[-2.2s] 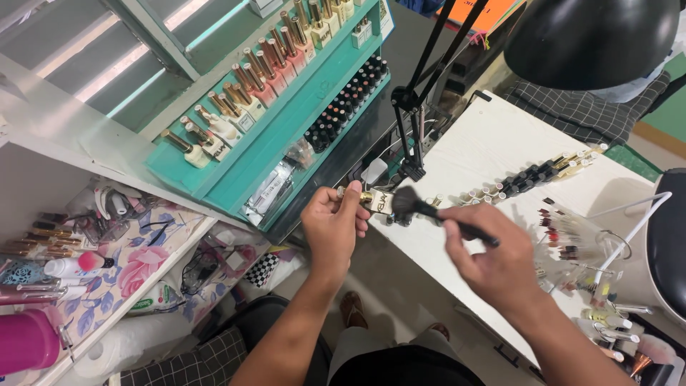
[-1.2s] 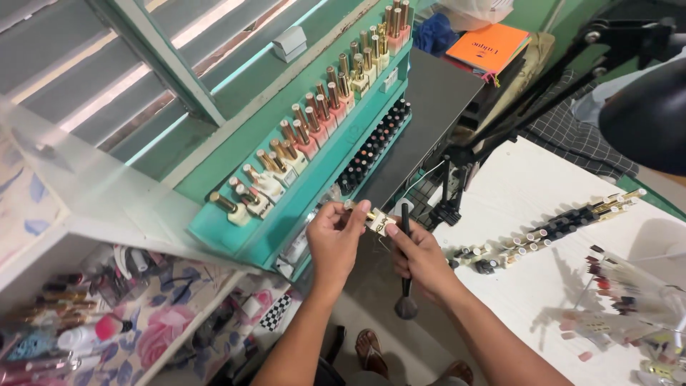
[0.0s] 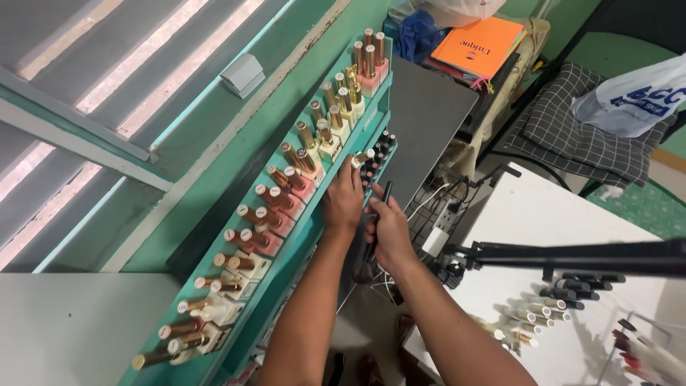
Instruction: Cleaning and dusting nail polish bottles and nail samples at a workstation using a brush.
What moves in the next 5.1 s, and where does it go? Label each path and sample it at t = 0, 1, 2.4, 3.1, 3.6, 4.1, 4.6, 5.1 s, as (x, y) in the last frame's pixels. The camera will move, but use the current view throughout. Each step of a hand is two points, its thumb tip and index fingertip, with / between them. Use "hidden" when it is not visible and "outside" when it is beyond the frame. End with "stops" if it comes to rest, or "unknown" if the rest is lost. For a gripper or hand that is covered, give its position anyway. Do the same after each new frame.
black dusting brush: (375, 231) (382, 185) (387, 192) (429, 353) outside outside outside outside
cream nail polish bottle with gold cap: (664, 259) (664, 259) (664, 259) (664, 259) (664, 259) (664, 259) outside outside
left hand: (357, 170)/(349, 154) (364, 165)/(358, 159) (369, 189)/(363, 171) (428, 369)/(427, 344) outside (667, 249)/(659, 238) (639, 246)/(621, 237) outside/(677, 276)
right hand: (374, 201)/(371, 187) (376, 185)/(372, 174) (377, 192)/(369, 186) (445, 330)/(421, 307) outside outside outside outside

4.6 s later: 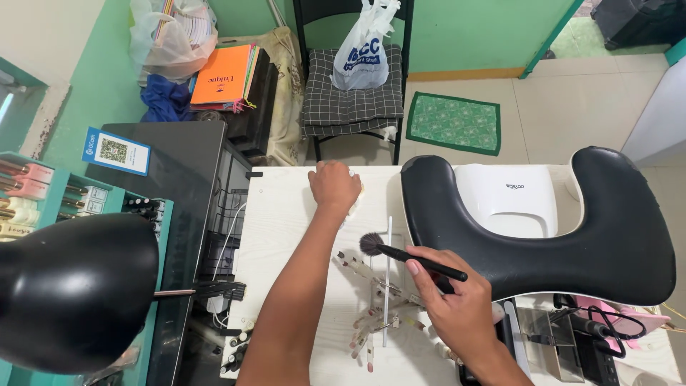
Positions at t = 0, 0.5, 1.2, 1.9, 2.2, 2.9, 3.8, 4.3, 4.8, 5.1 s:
black dusting brush: (413, 257) (411, 270) outside outside (216, 376) outside outside outside outside outside
cream nail polish bottle with gold cap: (339, 199) (318, 217) (182, 372) outside outside outside outside outside (115, 383) (115, 369)
left hand: (356, 180)/(345, 180) (304, 225)/(298, 215) outside/(156, 383) outside outside outside outside outside outside outside
right hand: (412, 266)/(411, 250) (410, 279)/(409, 261) outside outside (211, 384)/(216, 368) outside outside outside (131, 380)/outside (125, 358)/(124, 362)

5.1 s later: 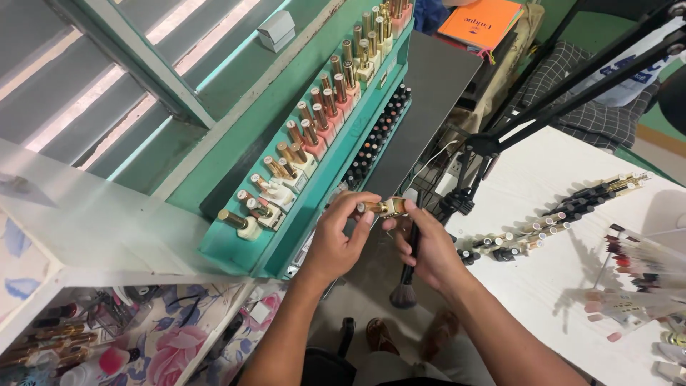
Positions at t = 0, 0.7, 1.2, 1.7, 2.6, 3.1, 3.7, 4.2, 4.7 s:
black dusting brush: (409, 257) (395, 216) (397, 185) (394, 172) (398, 137) (396, 137) (396, 137) (396, 169) (499, 255)
cream nail polish bottle with gold cap: (386, 207) (377, 169) (384, 130) (372, 114) hidden hidden hidden hidden hidden
left hand: (372, 213)/(375, 197) (374, 180)/(372, 178) (383, 142)/(377, 126) (371, 121)/(363, 109) (375, 119)/(369, 120) (372, 125)/(370, 111) (373, 126)/(370, 108) (386, 177)/(380, 158) (478, 261)/(485, 245)
right hand: (412, 202)/(391, 206) (391, 183)/(391, 167) (389, 162)/(388, 155) (389, 145)/(386, 139) (387, 139)/(382, 132) (386, 138)/(382, 128) (386, 137)/(381, 128) (394, 156)/(380, 155) (491, 250)/(478, 234)

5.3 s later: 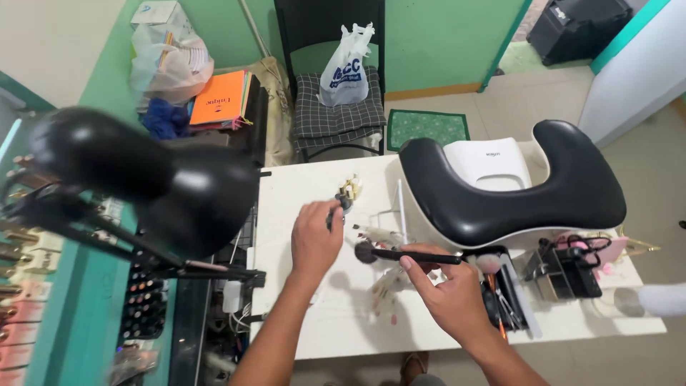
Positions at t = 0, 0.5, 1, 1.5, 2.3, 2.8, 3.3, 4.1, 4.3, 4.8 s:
black dusting brush: (407, 255) (426, 215) (431, 220) (424, 229) (338, 282) (306, 304) (315, 285) (291, 314) (293, 324) (292, 306)
white nail polish bottle with silver cap: hidden hidden (352, 163) (322, 243) (253, 325) (241, 350) (240, 336) (225, 324) (230, 322) (223, 321)
left hand: (340, 211)/(337, 205) (357, 178)/(346, 178) (356, 163)/(351, 157) (311, 243)/(308, 235) (237, 337)/(233, 323) (256, 365)/(243, 347) (239, 344)/(226, 335) (224, 315)/(218, 328) (217, 312)/(214, 330) (188, 322)/(196, 337)
right hand: (405, 264)/(404, 250) (425, 221)/(423, 213) (431, 226)/(427, 216) (424, 234)/(418, 219) (333, 289)/(332, 279) (302, 314)/(297, 299) (307, 294)/(304, 280) (280, 320)/(276, 309) (285, 329)/(282, 322) (285, 313)/(282, 304)

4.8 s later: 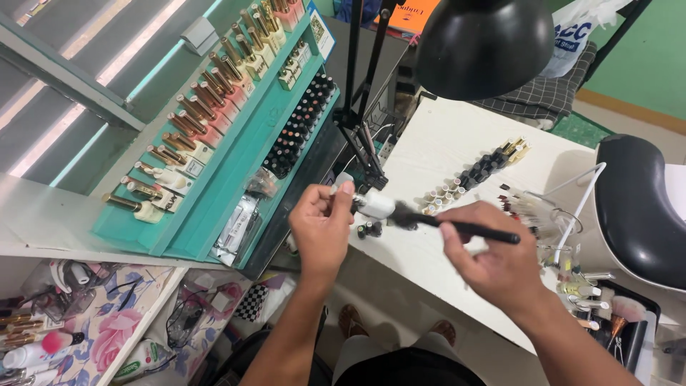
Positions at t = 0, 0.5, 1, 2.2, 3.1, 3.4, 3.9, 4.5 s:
black dusting brush: (454, 226) (452, 216) (365, 224) (304, 179) (309, 152) stops
white nail polish bottle with silver cap: (371, 203) (332, 209) (300, 211) (280, 149) (291, 116) hidden hidden hidden
left hand: (347, 185)/(343, 202) (298, 191)/(302, 207) (271, 196)/(278, 208) (287, 152)/(282, 152) (293, 120)/(288, 116) (291, 111)/(288, 114) stops
right hand: (444, 228)/(443, 219) (445, 219)/(442, 208) (358, 225)/(359, 221) (303, 151)/(294, 162) (312, 129)/(302, 128) (311, 123)/(302, 123) stops

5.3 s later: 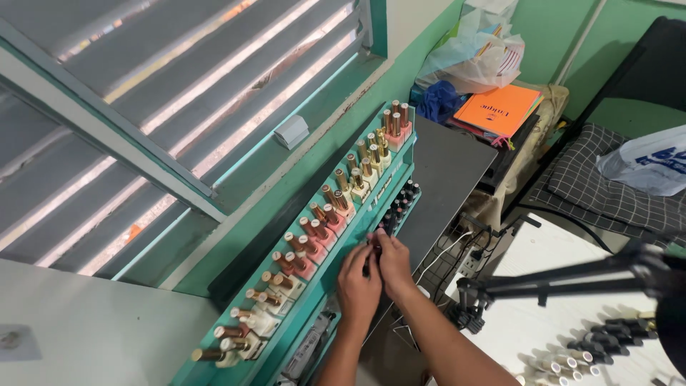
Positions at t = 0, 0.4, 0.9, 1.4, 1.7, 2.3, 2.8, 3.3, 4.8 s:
black dusting brush: (376, 257) (407, 297) outside outside outside outside outside outside outside
pair of pale yellow gold-capped polish bottles: (650, 321) (650, 321) (650, 321) (650, 321) (650, 321) (637, 315) (682, 312) outside outside
left hand: (372, 256)/(369, 245) (378, 329)/(375, 312) outside (680, 326)/(682, 314) (652, 311)/(655, 300) (631, 304)/(629, 298) (672, 301)/(672, 291) outside outside
right hand: (381, 232)/(370, 238) (392, 302)/(378, 300) outside outside outside outside outside outside outside

